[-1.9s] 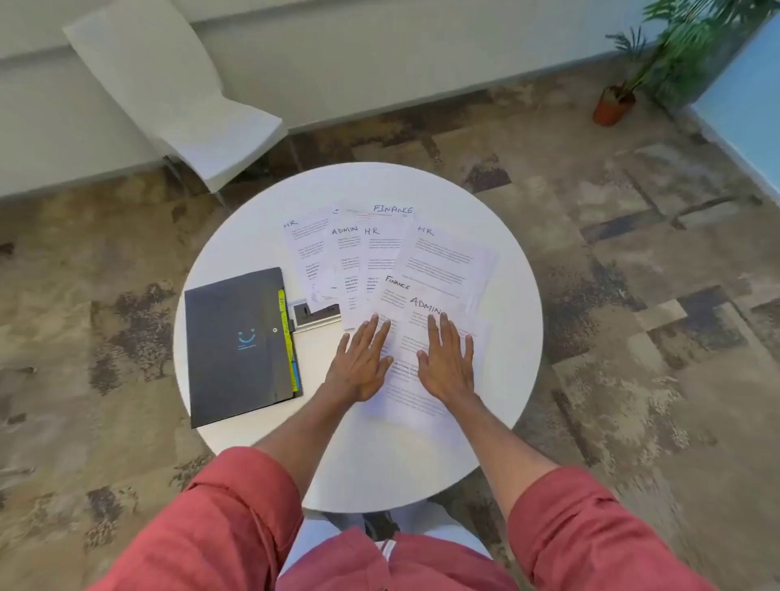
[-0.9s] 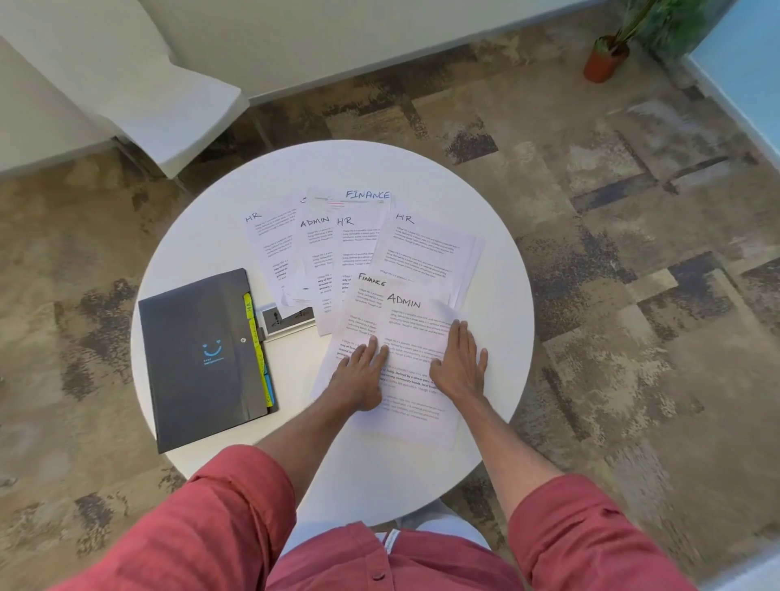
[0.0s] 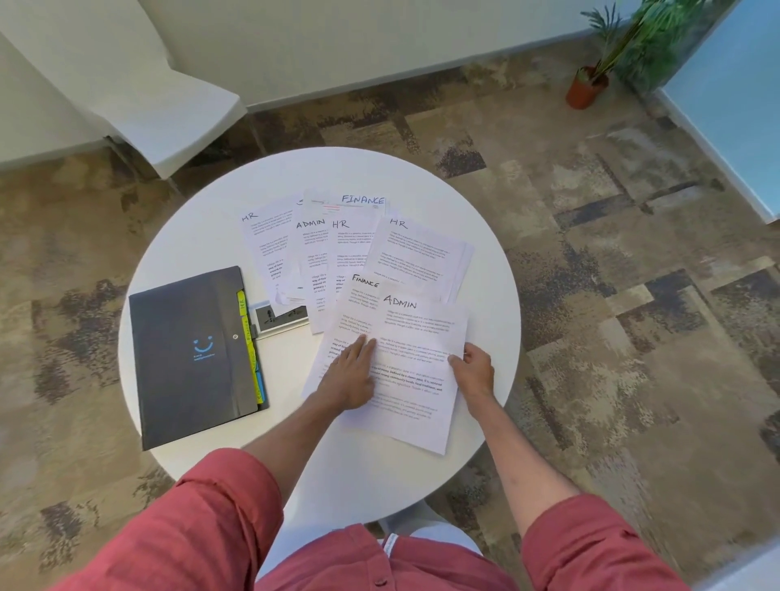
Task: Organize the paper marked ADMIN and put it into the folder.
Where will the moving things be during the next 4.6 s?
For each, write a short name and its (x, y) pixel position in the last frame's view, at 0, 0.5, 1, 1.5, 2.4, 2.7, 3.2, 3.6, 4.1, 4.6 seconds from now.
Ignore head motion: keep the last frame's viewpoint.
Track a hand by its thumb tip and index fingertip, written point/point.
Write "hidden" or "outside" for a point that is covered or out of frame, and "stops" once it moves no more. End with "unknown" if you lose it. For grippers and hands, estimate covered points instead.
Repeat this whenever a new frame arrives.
paper marked ADMIN: (409, 372) (390, 370) (334, 380) (336, 388) (335, 392) (330, 396) (322, 396) (327, 393) (336, 383) (341, 372)
paper marked FINANCE: (356, 313) (356, 313) (395, 322) (386, 312) (399, 372) (323, 467) stops
paper marked SPORTS: hidden hidden hidden hidden (392, 315) (392, 315) (394, 335) (399, 337) (398, 366) (398, 366)
left hand: (367, 376)/(368, 337) (357, 361)/(361, 351) (298, 370)/(301, 359) (302, 373)/(307, 363) (298, 383)/(302, 374) (292, 389)/(295, 381) (284, 387)/(288, 382) (291, 383)/(294, 374) (300, 371)/(304, 365) (307, 358)/(310, 352)
right hand: (452, 361)/(447, 357) (426, 355)/(418, 347) (416, 331)/(430, 304) (401, 343)/(418, 296) (420, 351)/(411, 330) (407, 352)/(398, 338) (426, 334)/(422, 298) (426, 318)/(424, 319) (431, 301)/(449, 293) (430, 312)/(453, 295)

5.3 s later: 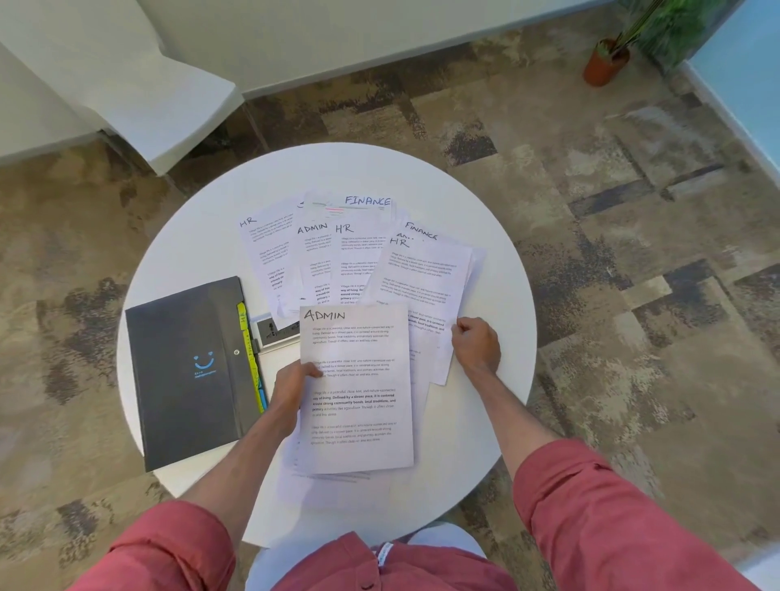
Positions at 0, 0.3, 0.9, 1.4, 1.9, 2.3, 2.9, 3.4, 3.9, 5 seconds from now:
paper marked ADMIN: (356, 388) (351, 390) (352, 387) (345, 382) (336, 376) (338, 376) (342, 378) (340, 379) (332, 371) (354, 364)
paper marked ADMIN: (420, 240) (420, 240) (420, 240) (420, 240) (429, 241) (425, 243) (422, 246) (408, 246) (384, 211) (200, 357)
paper marked HR: (420, 299) (420, 301) (422, 330) (418, 322) stops
left hand: (318, 377)/(322, 369) (314, 382)/(318, 374) (315, 381)/(319, 373) (313, 371)/(315, 362) (304, 367)/(306, 357) (307, 365)/(309, 357) (310, 368)/(312, 361) (305, 370)/(306, 360) (294, 365)/(294, 354) (308, 351)/(311, 344)
right hand: (460, 331)/(453, 334) (462, 332)/(457, 328) (456, 360)/(461, 368) (458, 294)/(469, 278) (453, 283)/(465, 258) (458, 286)/(456, 270) (459, 278)/(464, 288) (474, 253)/(469, 261) (480, 175)/(469, 177) (385, 323)/(383, 319)

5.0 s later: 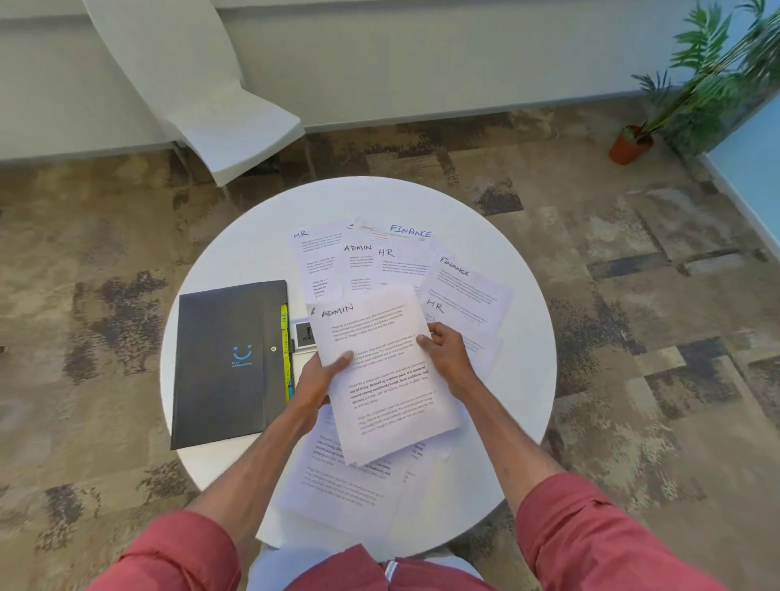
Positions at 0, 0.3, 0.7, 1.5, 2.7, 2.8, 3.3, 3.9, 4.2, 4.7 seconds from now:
paper marked ADMIN: (386, 373) (367, 372) (349, 367) (357, 370) (366, 373) (366, 373) (353, 362) (348, 359) (345, 363) (337, 360)
paper marked FINANCE: (468, 292) (468, 292) (466, 289) (466, 285) (517, 280) (520, 268) stops
paper marked SPORTS: hidden hidden hidden hidden (434, 288) (434, 288) (434, 288) (449, 295) (472, 306) (476, 303)
left hand: (349, 353)/(349, 348) (328, 364)/(328, 351) (313, 364)/(315, 351) (322, 364)/(320, 355) (333, 367)/(328, 354) (333, 366)/(328, 353) (323, 356)/(321, 347) (318, 354)/(316, 343) (314, 360)/(313, 348) (308, 356)/(304, 345)
right hand: (419, 340)/(417, 336) (427, 333)/(427, 329) (481, 316)/(508, 293) (484, 320)/(509, 301) (517, 348)/(523, 368) (529, 341)/(535, 362) (461, 286)/(467, 269) (493, 296)/(488, 293) (508, 314)/(501, 312) (460, 287)/(468, 270)

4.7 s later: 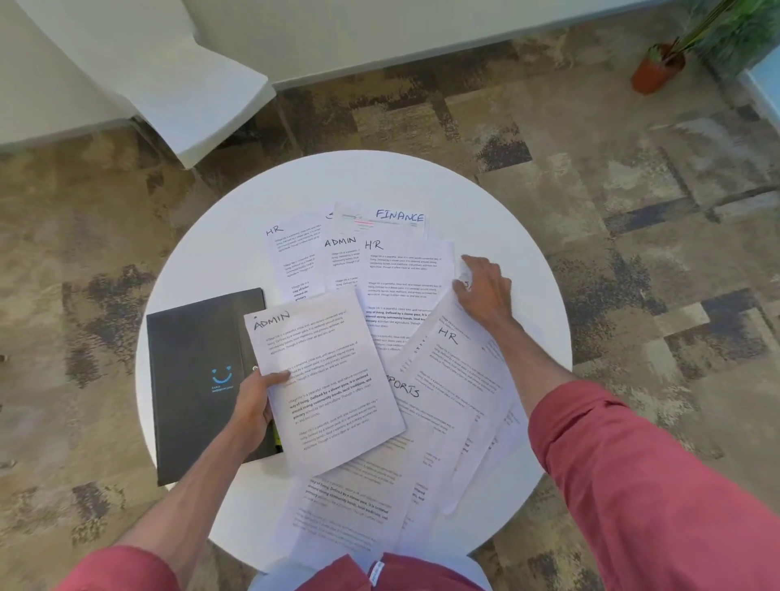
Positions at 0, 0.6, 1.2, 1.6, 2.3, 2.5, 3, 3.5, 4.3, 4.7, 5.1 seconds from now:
paper marked ADMIN: (325, 379) (318, 382) (313, 384) (315, 380) (298, 358) (289, 362) (287, 370) (292, 368) (284, 373) (292, 375) (299, 382)
paper marked ADMIN: (342, 261) (342, 261) (342, 261) (342, 261) (342, 261) (343, 269) (335, 272) (315, 250) (299, 239) (293, 171) (335, 335)
paper marked HR: (405, 286) (388, 288) (414, 288) (407, 307) stops
left hand: (291, 380)/(287, 365) (285, 382)/(283, 367) (279, 387)/(278, 371) (281, 381)/(279, 366) (262, 363)/(261, 346) (250, 366)/(248, 351) (247, 373)/(244, 359) (255, 371)/(253, 356) (245, 377)/(243, 363) (258, 380)/(255, 363) (284, 375)/(283, 358)
right hand: (459, 283)/(468, 260) (434, 283)/(436, 247) (483, 281)/(481, 279) (476, 264)/(477, 261) (383, 258)/(406, 227) (376, 265)/(402, 234) (372, 265)/(374, 225) (350, 226)/(358, 197) (356, 218)/(357, 219) (374, 157)/(375, 163) (393, 282)/(396, 285)

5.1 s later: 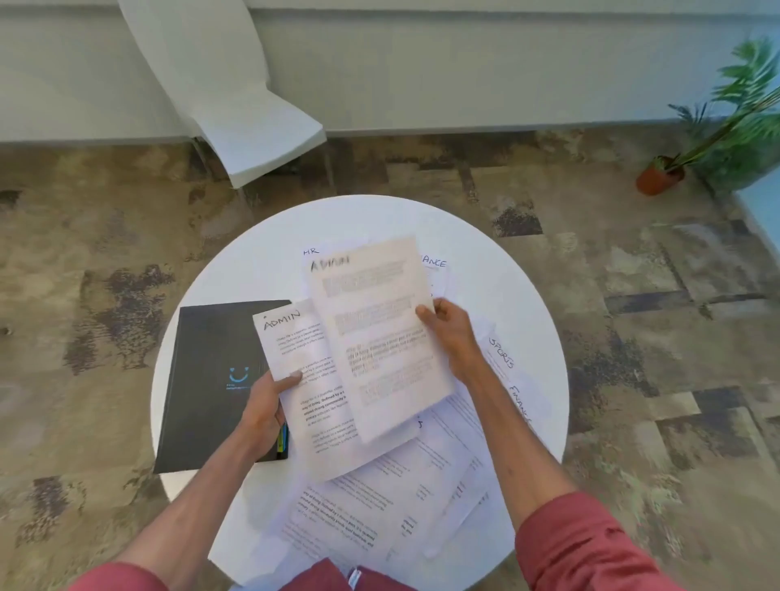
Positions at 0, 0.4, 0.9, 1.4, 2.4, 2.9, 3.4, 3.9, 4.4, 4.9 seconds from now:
paper marked ADMIN: (314, 390) (310, 430) hidden hidden hidden hidden hidden hidden hidden hidden
paper marked ADMIN: (379, 338) (372, 410) (344, 421) (308, 391) (306, 365) (301, 369) (306, 363) stops
illustrated paper marked FINANCE: (434, 267) (434, 267) (434, 267) (434, 267) (379, 260) (379, 275) (384, 299) (373, 322) stops
paper marked SPORTS: hidden hidden hidden hidden hidden (382, 201) (382, 201) (382, 201) (382, 201) (384, 218)
left hand: (303, 381)/(303, 365) (324, 399)/(326, 386) (313, 420)/(315, 396) (279, 401)/(280, 377) (281, 372)/(281, 354) (276, 378)/(276, 358) (281, 371)/(281, 351) (281, 370)/(280, 350) (275, 373)/(275, 352) (281, 371)/(281, 352)
right hand: (418, 311)/(420, 314) (412, 373)/(414, 368) (385, 395)/(381, 380) (415, 326)/(409, 320) (439, 266)/(438, 265) (442, 272)/(435, 268) (435, 292)/(443, 301) (419, 305)/(420, 308) (419, 291)/(442, 273) (418, 295)/(433, 280)

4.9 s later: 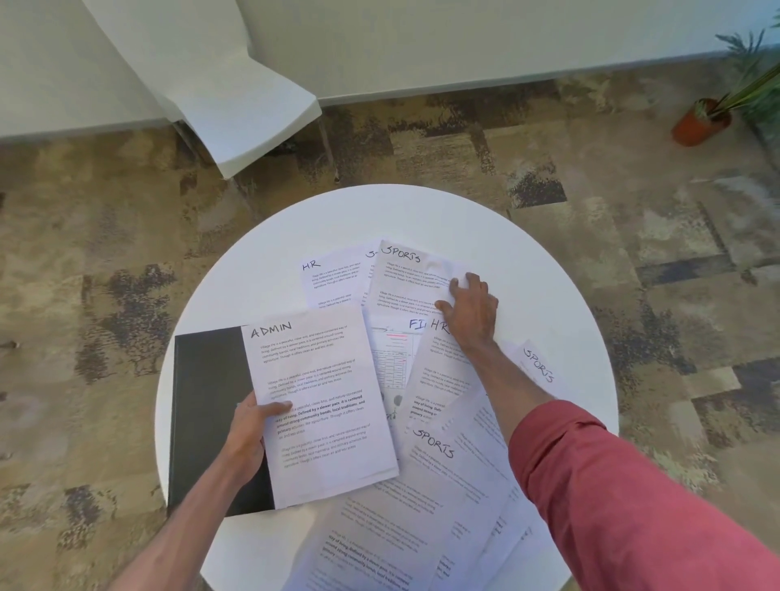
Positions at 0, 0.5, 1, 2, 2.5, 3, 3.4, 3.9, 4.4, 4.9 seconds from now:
paper marked ADMIN: (322, 403) (318, 400) (310, 388) (322, 394) (329, 399) (330, 389) (319, 390) (324, 393) (323, 394) (327, 388)
paper marked SPORTS: (412, 281) (393, 271) (384, 250) (439, 261) (493, 301) (497, 294) stops
paper marked HR: hidden hidden hidden hidden (420, 270) (420, 270) (423, 271) (437, 268) (446, 273) (455, 293)
left hand: (293, 412)/(291, 387) (290, 410)/(287, 385) (281, 397)/(277, 375) (293, 402)/(289, 377) (301, 407)/(299, 380) (301, 397)/(298, 372) (293, 397)/(289, 372) (298, 401)/(295, 376) stops
right hand: (441, 304)/(457, 285) (425, 291)/(453, 265) (433, 261)/(448, 242) (478, 258)/(477, 248) (534, 323)/(534, 325) (468, 267)/(480, 252) (465, 278)/(479, 260) (494, 269)/(495, 267) (514, 283)/(512, 284) (491, 257)/(499, 253)

